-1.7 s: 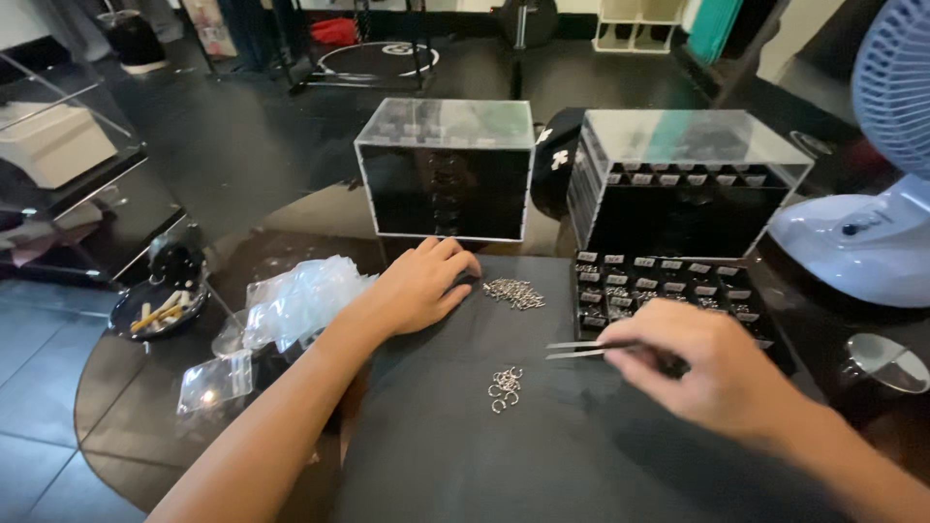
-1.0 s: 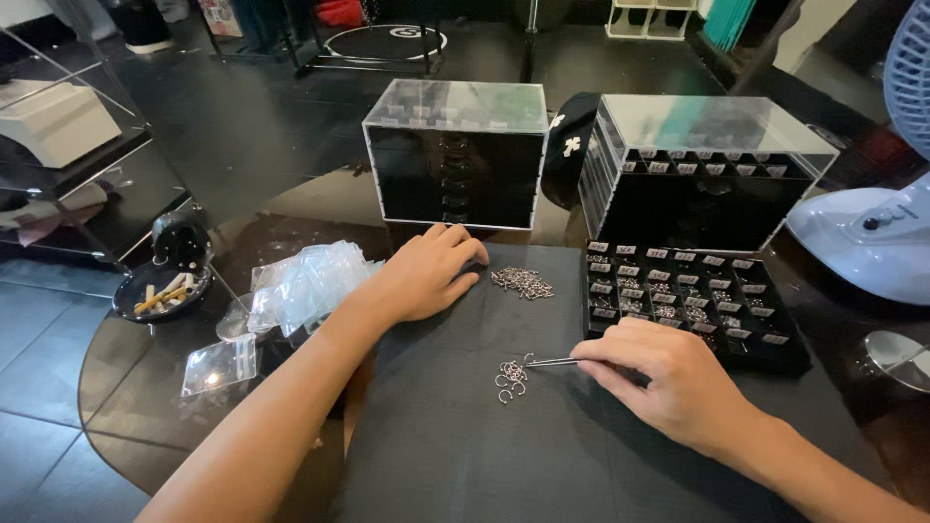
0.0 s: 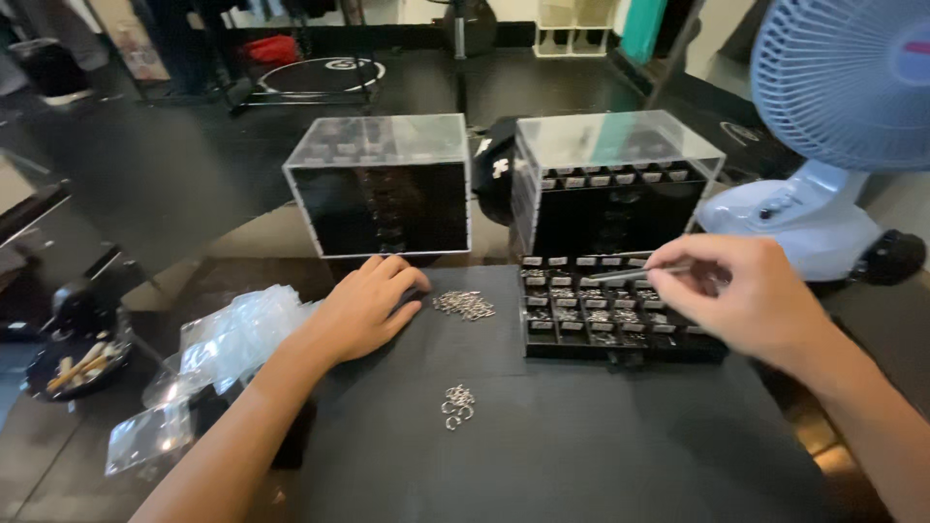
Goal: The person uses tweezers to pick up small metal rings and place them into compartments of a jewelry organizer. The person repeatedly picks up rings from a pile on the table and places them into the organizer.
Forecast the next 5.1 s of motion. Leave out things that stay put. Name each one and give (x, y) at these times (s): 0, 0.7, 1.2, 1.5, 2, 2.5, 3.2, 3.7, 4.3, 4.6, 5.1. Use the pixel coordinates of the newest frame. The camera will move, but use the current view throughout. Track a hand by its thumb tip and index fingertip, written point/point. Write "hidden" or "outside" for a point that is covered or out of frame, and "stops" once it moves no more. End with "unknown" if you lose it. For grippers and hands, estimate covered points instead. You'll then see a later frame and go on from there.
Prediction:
metal tweezers: (639, 272) (511, 384) (510, 378) (516, 371) (584, 288) (671, 280) (510, 381) (509, 381) (541, 335) (656, 272) (591, 309)
small silver horseshoe ring: hidden hidden (464, 384) (469, 379) (542, 293) (628, 296) hidden hidden hidden hidden hidden
small silver horseshoe ring: hidden hidden hidden hidden hidden hidden hidden (463, 385) (497, 335) (612, 281) hidden
right hand: (657, 280)/(651, 282) (522, 392)/(511, 381) (525, 385)/(512, 380) (532, 378)/(521, 376) (604, 299)/(594, 293) (684, 286)/(677, 288) (526, 385)/(516, 378) (519, 385)/(509, 383) (557, 341)/(546, 334) (672, 283)/(662, 279) (609, 315)/(599, 307)

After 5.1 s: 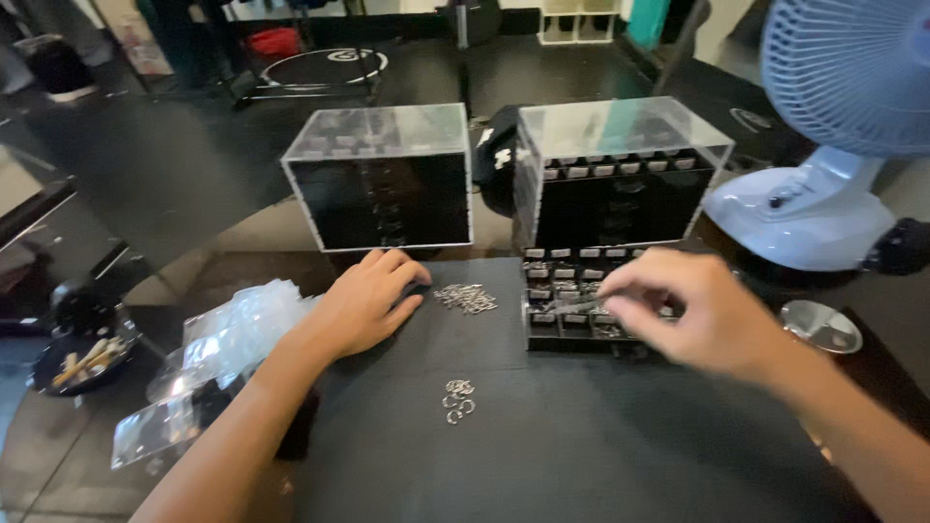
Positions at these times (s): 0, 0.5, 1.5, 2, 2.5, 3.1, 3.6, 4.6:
metal tweezers: (593, 304) (511, 387) (540, 346) (678, 264) (616, 289) (507, 384) stops
small silver horseshoe ring: (466, 405) (466, 405) (492, 357) (632, 281) hidden hidden hidden hidden
right hand: (612, 309)/(601, 301) (525, 394)/(514, 390) (553, 346)/(542, 351) (691, 273)/(682, 273) (628, 295)/(623, 285) (520, 388)/(508, 384) stops

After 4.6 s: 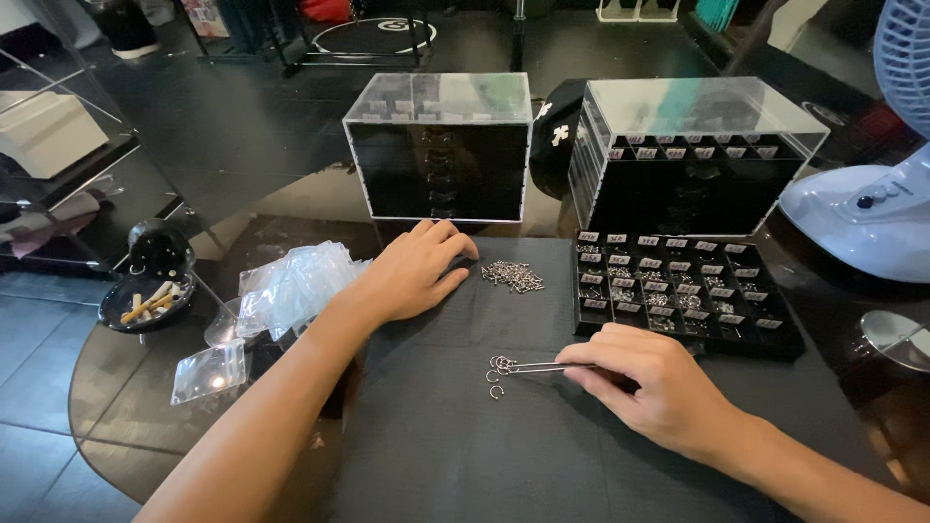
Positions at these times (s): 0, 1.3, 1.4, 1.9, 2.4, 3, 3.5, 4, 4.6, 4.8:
metal tweezers: (557, 366) (567, 352) (567, 358) (568, 358) (565, 355) (557, 355) (559, 352) (580, 322) (744, 276) (722, 265)
small silver horseshoe ring: hidden hidden hidden hidden (512, 359) (514, 360) (515, 358) (531, 324) (692, 292) hidden
right hand: (571, 374)/(558, 364) (582, 356)/(570, 359) (581, 362)/(571, 367) (586, 368)/(574, 361) (582, 361)/(569, 356) (570, 362)/(561, 360) (570, 362)/(561, 358) (602, 327)/(585, 315) (764, 285)/(751, 286) (743, 272)/(732, 266)

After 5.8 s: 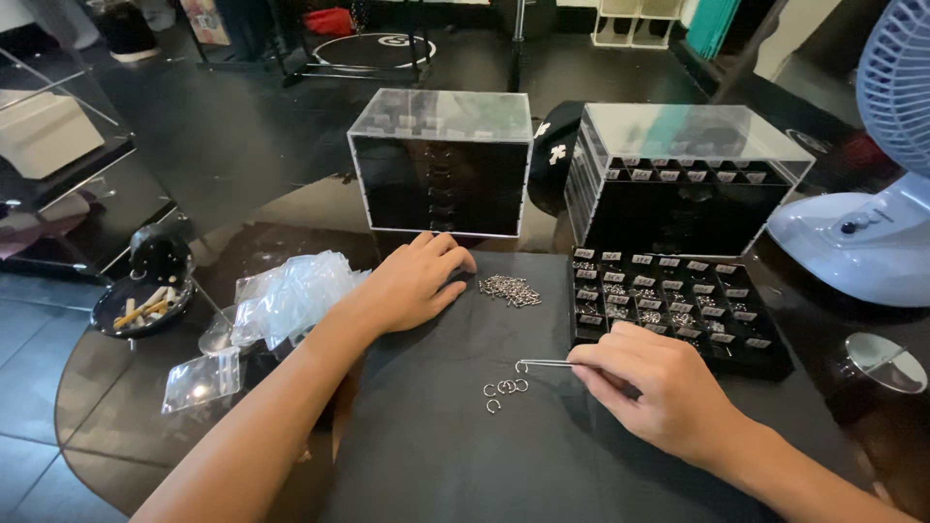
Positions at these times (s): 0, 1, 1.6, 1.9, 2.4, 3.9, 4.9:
metal tweezers: (567, 363) (603, 338) (566, 378) (591, 352) (752, 287) (589, 348) (603, 339)
small silver horseshoe ring: (520, 385) (520, 385) (522, 385) (543, 358) (702, 296) hidden hidden
small silver horseshoe ring: (507, 386) (507, 386) (507, 386) (507, 386) (507, 386) (538, 350) hidden
right hand: (581, 368)/(574, 372) (622, 347)/(612, 334) (582, 384)/(572, 384) (606, 359)/(596, 356) (769, 300)/(758, 299) (599, 356)/(593, 354) (624, 350)/(612, 335)

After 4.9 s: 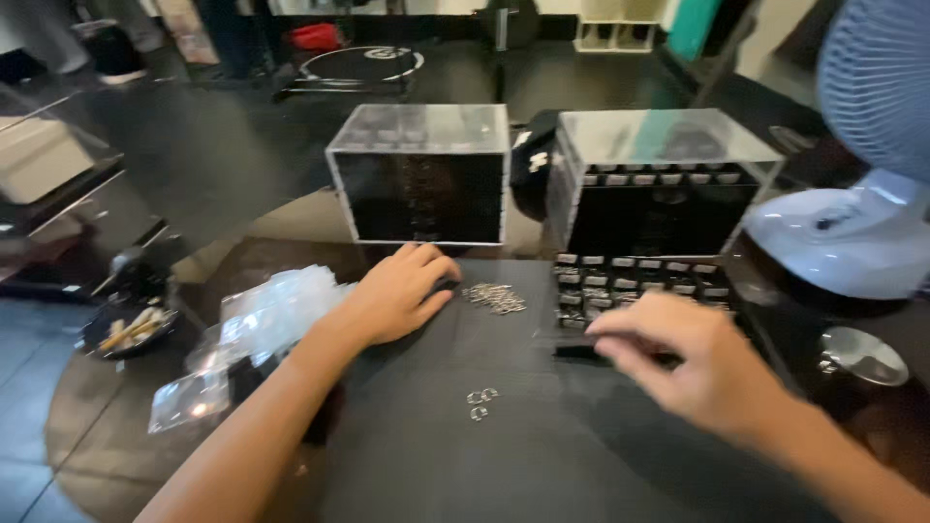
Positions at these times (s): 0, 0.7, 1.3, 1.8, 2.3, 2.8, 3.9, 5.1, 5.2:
metal tweezers: (584, 338) (537, 383) (688, 295) (692, 286) (517, 398) (517, 401) (702, 299) (524, 401) (527, 392)
small silver horseshoe ring: (488, 394) (493, 386) (644, 303) hidden hidden hidden hidden hidden hidden
small silver horseshoe ring: (475, 398) (475, 398) (475, 398) (475, 398) (475, 398) (471, 397) (655, 313) hidden hidden
right hand: (605, 349)/(592, 335) (547, 388)/(539, 389) (701, 307)/(688, 300) (712, 296)/(700, 288) (531, 407)/(520, 399) (528, 408)/(516, 402) (716, 313)/(708, 312) (535, 405)/(525, 404) (541, 396)/(530, 393)

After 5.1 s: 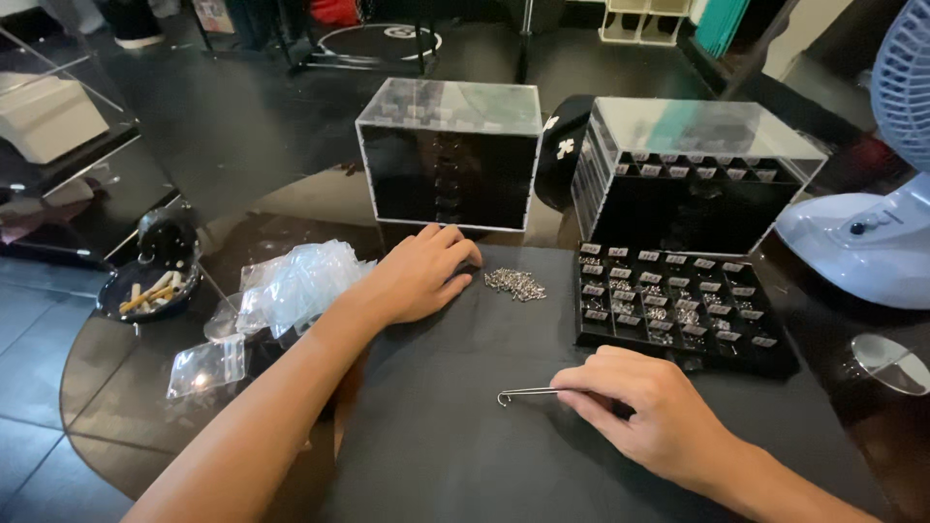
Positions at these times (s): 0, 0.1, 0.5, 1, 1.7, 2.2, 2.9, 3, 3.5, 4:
metal tweezers: (552, 391) (557, 381) (719, 282) (743, 296) (584, 278) (587, 261) (587, 266) (589, 263) (599, 296) (575, 291)
small silver horseshoe ring: (504, 398) (508, 389) (662, 287) (688, 306) hidden hidden hidden hidden hidden hidden
right hand: (564, 395)/(553, 393) (572, 386)/(560, 383) (742, 294)/(725, 283) (762, 305)/(751, 302) (596, 284)/(602, 282) (588, 271)/(579, 262) (592, 268)/(592, 263) (596, 266)/(595, 259) (611, 306)/(606, 292) (584, 291)/(584, 295)

